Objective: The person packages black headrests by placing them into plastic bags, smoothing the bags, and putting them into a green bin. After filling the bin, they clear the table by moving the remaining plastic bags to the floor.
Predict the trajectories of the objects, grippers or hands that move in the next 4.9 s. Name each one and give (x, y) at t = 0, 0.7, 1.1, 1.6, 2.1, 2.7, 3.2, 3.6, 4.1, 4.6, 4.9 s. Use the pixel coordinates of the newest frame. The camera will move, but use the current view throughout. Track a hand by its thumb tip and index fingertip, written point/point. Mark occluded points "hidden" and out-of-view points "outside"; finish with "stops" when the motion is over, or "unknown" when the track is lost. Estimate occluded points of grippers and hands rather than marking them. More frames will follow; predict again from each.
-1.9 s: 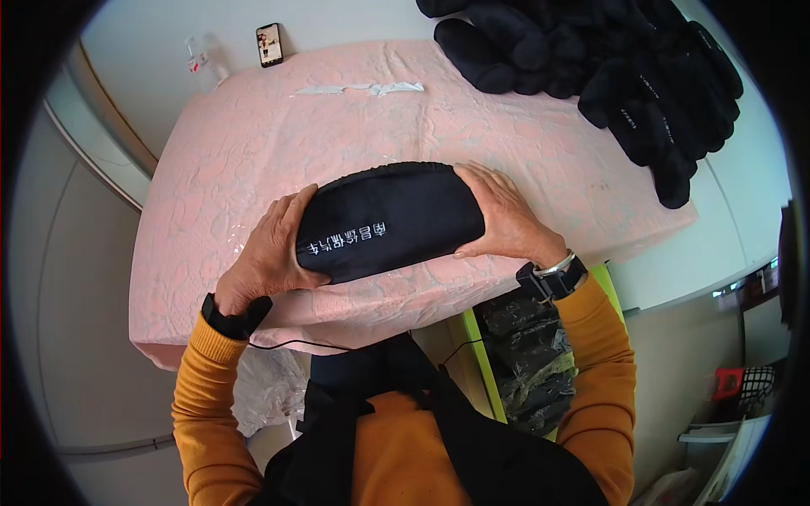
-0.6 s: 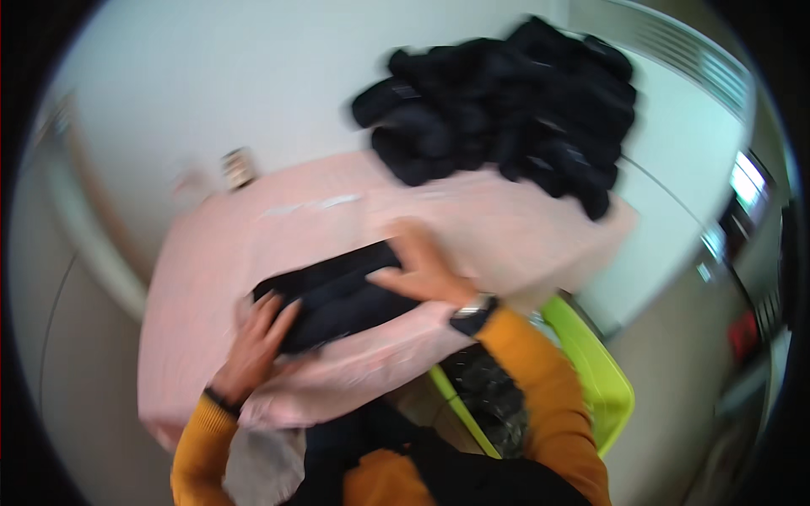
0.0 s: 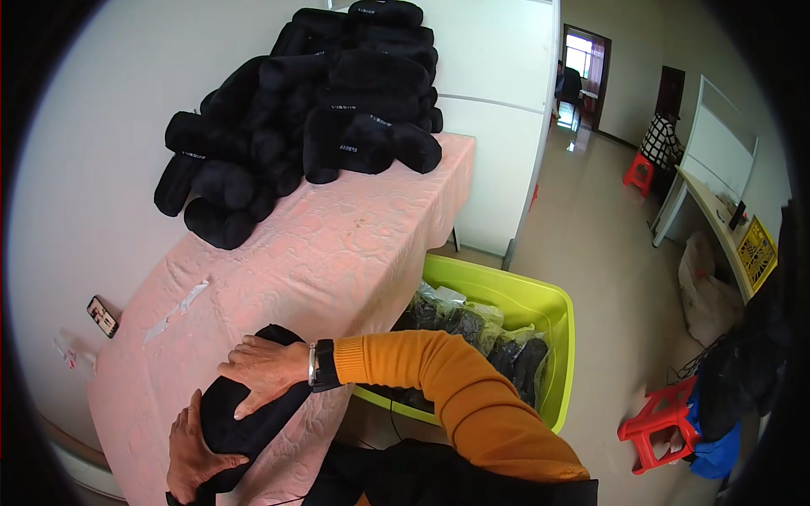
black headrest with white lettering: (251, 402) (251, 412) (208, 381) (218, 402) (237, 421) (259, 420) (269, 426) (255, 428) (273, 421) (150, 486) (182, 503)
clear plastic bag: (215, 348) (215, 348) (215, 348) (215, 348) (215, 348) (215, 348) (215, 348) (215, 348) (215, 348) (215, 348) (217, 382)
left hand: (247, 466)/(192, 391) (234, 491)/(192, 438) (191, 458)/(149, 430) (235, 465)/(208, 429) (252, 464)/(196, 412) (276, 484)/(217, 442) (236, 486)/(207, 457) outside/(187, 470) outside/(240, 468) outside outside
right hand: (244, 416)/(242, 373) (282, 379)/(265, 335) (261, 339)/(247, 281) (217, 347)/(207, 317) (251, 397)/(225, 356) (299, 388)/(272, 347) (317, 350)/(312, 319) (301, 318)/(290, 300) (287, 309)/(268, 307) (262, 430)/(236, 404) (265, 417)/(250, 407)

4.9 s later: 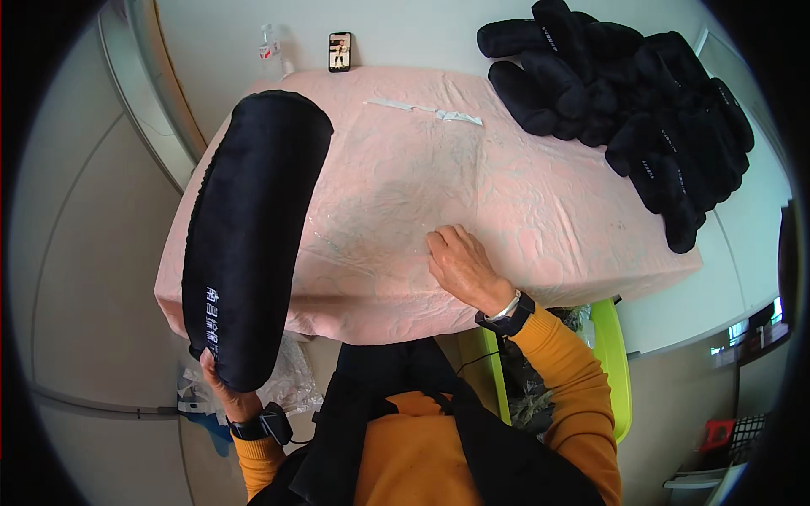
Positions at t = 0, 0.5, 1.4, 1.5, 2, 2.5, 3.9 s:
black headrest with white lettering: (256, 234) (305, 303) (345, 299) (352, 285) (391, 231) (407, 228) (424, 207)
clear plastic bag: (395, 190) (401, 192) (420, 225) (423, 225) (409, 237) (407, 231) (425, 215)
left hand: (200, 352)/(208, 328) (205, 413)/(208, 387) (276, 359)/(255, 316) (278, 342)/(258, 304) (335, 277)/(322, 248) (341, 262)/(334, 232) (447, 274)/(469, 189)
right hand: (434, 260)/(434, 241) (436, 225)/(433, 216) (401, 265)/(392, 255) (396, 275)/(387, 266) (383, 338)/(376, 331) (462, 191)/(469, 151) (422, 222)/(439, 172)

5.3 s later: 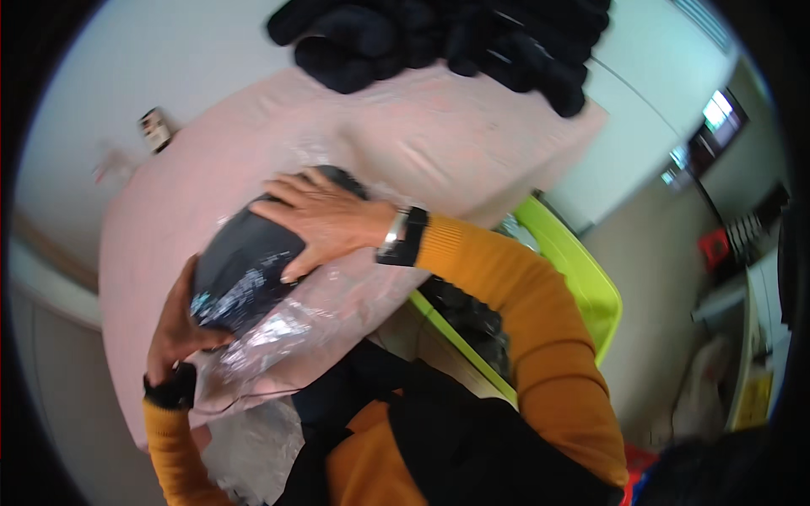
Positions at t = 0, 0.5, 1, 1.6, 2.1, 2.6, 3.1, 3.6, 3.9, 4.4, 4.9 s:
black headrest with white lettering: (268, 253) (251, 247) (313, 224) (565, 316) (517, 316) (525, 330) (518, 327) (512, 301) hidden hidden hidden
clear plastic bag: (273, 263) (260, 253) (323, 235) (565, 316) (521, 318) (528, 331) (521, 327) (514, 300) hidden hidden hidden
left hand: (228, 345)/(199, 256) (220, 356)/(192, 262) (282, 319)/(243, 251) (422, 339)/(436, 283) (298, 339)/(267, 281) (309, 340)/(279, 277) (307, 347)/(284, 279) (320, 348)/(301, 292) (268, 401)/(231, 361) (241, 491)/(241, 488) (308, 468)/(319, 470)
right hand: (292, 272)/(265, 198) (348, 260)/(373, 188) (359, 324)/(364, 263) (568, 325)/(564, 320) (513, 320)/(520, 317) (524, 334)/(538, 340) (504, 329)/(537, 317) (506, 279)/(530, 253) (416, 264)/(413, 231) (327, 318)/(286, 297) (311, 305)/(251, 299)

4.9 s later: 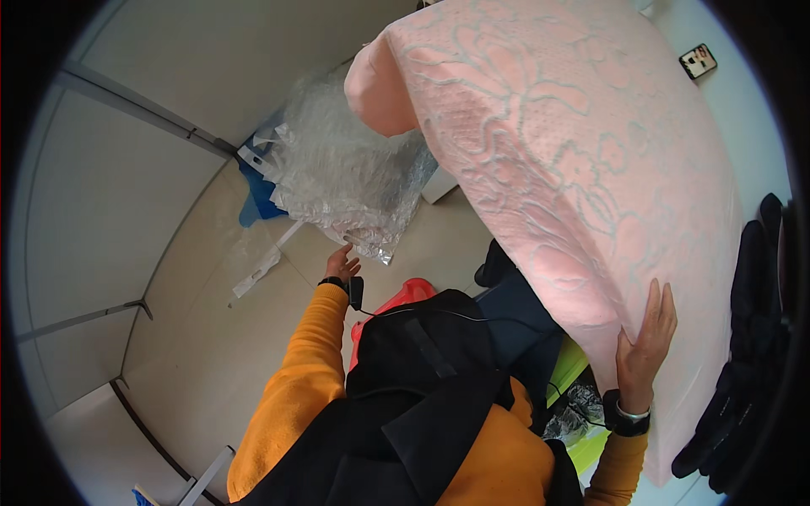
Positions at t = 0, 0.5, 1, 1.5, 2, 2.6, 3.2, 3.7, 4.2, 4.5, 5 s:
clear plastic bag with white handle: (352, 177) (352, 177) (352, 177) (359, 192) (378, 153) (709, 220) (705, 311) (696, 310) (701, 330) (697, 302) (682, 283)
left hand: (349, 240)/(343, 246) (352, 236)/(342, 236) (347, 232)/(339, 228) (355, 227)/(353, 220) (307, 123)/(303, 92) (681, 373)/(739, 337) (586, 317)/(637, 281) (597, 310)/(636, 283) (616, 374)/(657, 333) (600, 277)/(632, 221) (553, 142)/(569, 92)
right hand: (629, 328)/(656, 283) (616, 280)/(628, 215) (623, 295)/(634, 233) (605, 284)/(623, 220) (596, 272)/(614, 204) (696, 294)/(696, 272) (675, 356)/(708, 349) (660, 391)/(664, 388) (636, 346)/(669, 329) (641, 361)/(675, 348) (649, 350)/(679, 344)

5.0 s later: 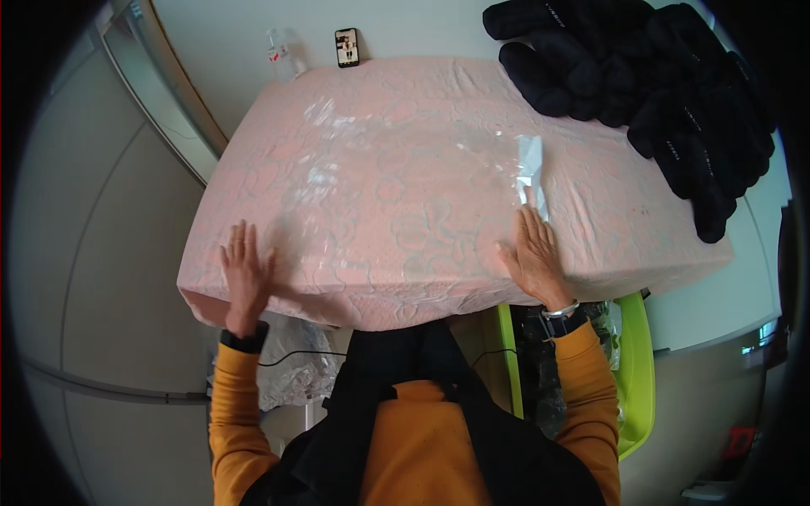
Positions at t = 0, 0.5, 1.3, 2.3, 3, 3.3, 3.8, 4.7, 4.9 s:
clear plastic bag with white handle: (408, 202) (398, 199) (427, 208) (414, 241) (415, 220) (412, 230) (401, 238) (401, 227) (407, 230)
left hand: (272, 253)/(250, 225) (427, 310)/(450, 274) (425, 313)/(429, 262) (353, 340)/(322, 278) (365, 273)/(344, 222) (356, 300)/(329, 250) (449, 308)/(438, 249) (341, 265)/(315, 225) (367, 272)/(343, 221)
right hand: (496, 247)/(518, 207) (444, 268)/(455, 224) (447, 264)/(450, 219) (474, 328)/(507, 268) unknown

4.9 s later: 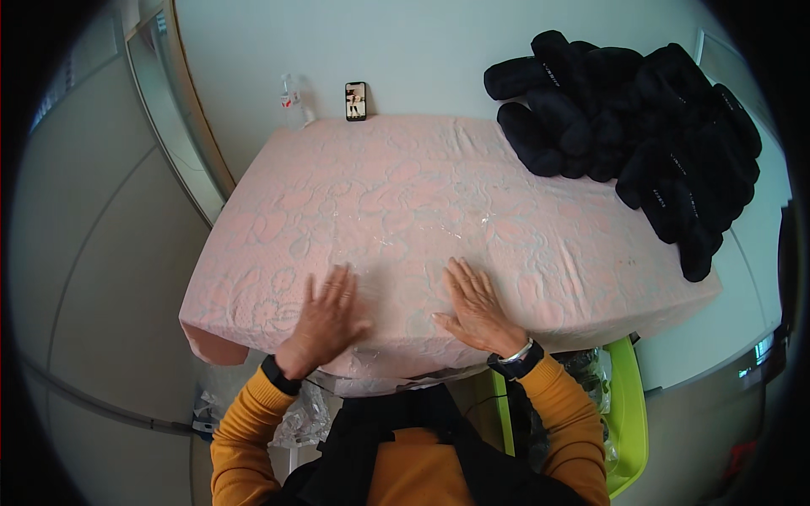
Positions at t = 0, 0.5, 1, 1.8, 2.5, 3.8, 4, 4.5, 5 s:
clear plastic bag with white handle: (408, 285) (401, 293) (409, 287) (415, 292) (413, 294) (427, 271) (426, 273) (425, 269) (438, 267)
left hand: (369, 323)/(348, 274) (382, 312)/(377, 259) (348, 312)/(339, 263) (366, 375)/(375, 327) (332, 335)/(324, 303) (380, 361)/(389, 318) (374, 355)/(392, 315) (342, 322)/(350, 309) (331, 297)/(338, 276)

